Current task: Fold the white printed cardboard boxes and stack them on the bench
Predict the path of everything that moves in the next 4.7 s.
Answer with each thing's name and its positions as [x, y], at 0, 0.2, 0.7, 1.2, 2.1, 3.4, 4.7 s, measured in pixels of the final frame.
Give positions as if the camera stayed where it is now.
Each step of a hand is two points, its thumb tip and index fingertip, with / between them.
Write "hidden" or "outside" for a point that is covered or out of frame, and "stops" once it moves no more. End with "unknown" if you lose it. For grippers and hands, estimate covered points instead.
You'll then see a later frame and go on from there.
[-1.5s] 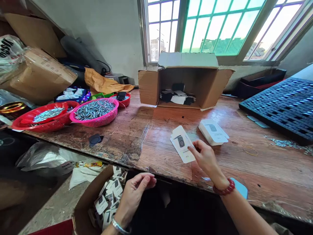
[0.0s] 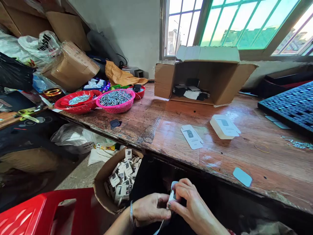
white printed cardboard box: [171, 200] [168, 207] [164, 191] [170, 199] [174, 209] [175, 214] [170, 212]
left hand: [175, 220]/[174, 215] [173, 220]/[177, 215] [162, 185]/[164, 188] [169, 198]/[162, 176] [171, 194]/[169, 199] [175, 195]/[175, 197] [175, 200]/[171, 201]
right hand: [170, 201]/[179, 208] [171, 199]/[182, 211] [165, 187]/[166, 194] [175, 188]/[176, 179] [180, 191]/[176, 195] [176, 195]/[174, 194] [175, 201]/[169, 196]

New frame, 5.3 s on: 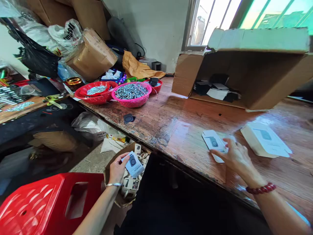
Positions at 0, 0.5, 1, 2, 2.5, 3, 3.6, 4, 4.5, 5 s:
white printed cardboard box: [134, 164] [123, 172] hidden hidden hidden hidden hidden hidden hidden hidden
white printed cardboard box: [215, 145] [216, 147] [191, 180] [190, 212] [188, 217] [190, 211] [190, 226] [193, 218] [192, 229] [180, 196]
left hand: [130, 156]/[129, 154] [125, 154]/[122, 151] [189, 176]/[193, 172] outside/[206, 229] outside outside/[200, 227] outside outside/[202, 229] outside [188, 197]/[187, 200]
right hand: [210, 148]/[220, 140] [213, 149]/[220, 141] [195, 181]/[198, 171] [196, 204]/[204, 212] [191, 221]/[200, 224] [190, 217]/[198, 232] outside [200, 234]/[193, 234] outside [197, 196]/[196, 188]

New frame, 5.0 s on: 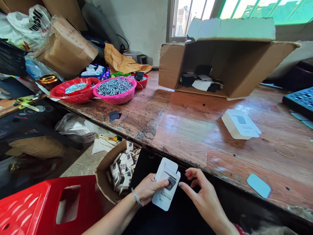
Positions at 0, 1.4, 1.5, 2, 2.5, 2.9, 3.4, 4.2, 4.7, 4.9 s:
white printed cardboard box: [166, 184] [173, 206] [173, 206] [174, 207] [174, 209] [173, 211] [173, 211] [172, 211] [165, 195] [134, 165]
left hand: [172, 184]/[173, 187] [168, 192]/[169, 195] [168, 190]/[169, 195] [172, 195]/[171, 192] [172, 189]/[174, 191] [173, 192]/[173, 194] [170, 192]/[170, 195] [170, 200]/[173, 197] [160, 182]/[158, 182] [131, 157]/[127, 156]
right hand: [181, 181]/[181, 175] [180, 192]/[177, 199] [180, 192]/[178, 200] [180, 194]/[177, 193] [176, 189]/[175, 195] [178, 189]/[172, 192] [176, 193]/[170, 193] [178, 201]/[177, 202] [176, 191]/[172, 181] [208, 160]/[203, 152]

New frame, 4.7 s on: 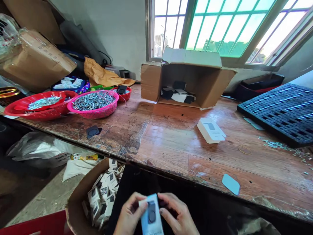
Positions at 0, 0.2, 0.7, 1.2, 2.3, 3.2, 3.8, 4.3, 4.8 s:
white printed cardboard box: [151, 216] [116, 187] hidden hidden hidden hidden hidden hidden hidden
thick stack of flat white boxes: [211, 131] [211, 131] [210, 130] [221, 130] [209, 137] [241, 149] [234, 136] [201, 144] [193, 139]
thin stack of flat white boxes: hidden hidden hidden hidden hidden [210, 143] [214, 141] [197, 138] [181, 135]
left hand: [145, 201]/[144, 202] [112, 177]/[108, 177] [120, 174]/[120, 169] [146, 174]/[149, 170] [210, 165]/[200, 142] [219, 165]/[219, 153] [225, 164]/[222, 152] [206, 137]/[205, 139] [198, 132]/[193, 130]
right hand: [161, 208]/[157, 197] [188, 167]/[183, 160] [204, 131]/[212, 124] [219, 129]/[218, 119] [211, 135]/[208, 132] [243, 143]/[229, 143] [239, 136]/[229, 133] [216, 141]/[212, 139] [205, 143]/[206, 141]

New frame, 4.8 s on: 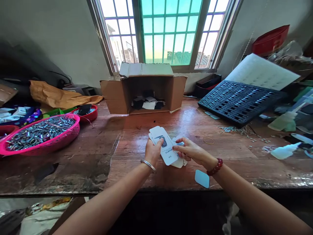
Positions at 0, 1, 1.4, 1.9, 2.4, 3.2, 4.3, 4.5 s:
thick stack of flat white boxes: [164, 146] [174, 147] [167, 143] [170, 163] [171, 144] [176, 143] stops
white printed cardboard box: hidden hidden hidden hidden hidden [152, 149] outside [112, 234]
thin yellow rubber band: hidden [184, 146] [180, 146] [198, 137] [202, 139] [206, 142] stops
left hand: [164, 138]/[160, 137] [178, 143]/[175, 143] [169, 144]/[166, 140] [167, 167]/[168, 157] [174, 146]/[172, 144] [152, 163]/[152, 152] outside/[127, 233] outside/[120, 230]
right hand: [172, 147]/[174, 144] [182, 135]/[185, 133] [179, 145]/[180, 143] [196, 133]/[199, 137] unknown

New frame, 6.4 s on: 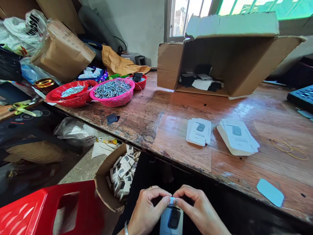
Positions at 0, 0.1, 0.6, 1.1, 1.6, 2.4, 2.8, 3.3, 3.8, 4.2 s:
white printed cardboard box: [172, 219] [172, 218] [170, 216] [164, 207] [125, 163] hidden hidden hidden hidden hidden
white printed cardboard box: [199, 132] [199, 132] [199, 132] [199, 132] [199, 131] [168, 189] [171, 205] [170, 197] [172, 209] [172, 220]
left hand: [171, 197]/[174, 200] [171, 195]/[174, 200] [168, 212]/[169, 201] [161, 198]/[162, 195] [127, 162]/[126, 158] [159, 168]/[182, 179] [172, 189]/[187, 201] [173, 184]/[176, 186] [171, 206]/[165, 182] [172, 220]/[165, 207]
right hand: [172, 197]/[173, 204] [171, 195]/[173, 204] [174, 210]/[166, 197] [172, 211]/[166, 195] [197, 141]/[196, 137] [176, 194]/[171, 182] [176, 193]/[177, 191] [176, 191]/[182, 172] [178, 198]/[179, 184] [179, 207]/[178, 218]

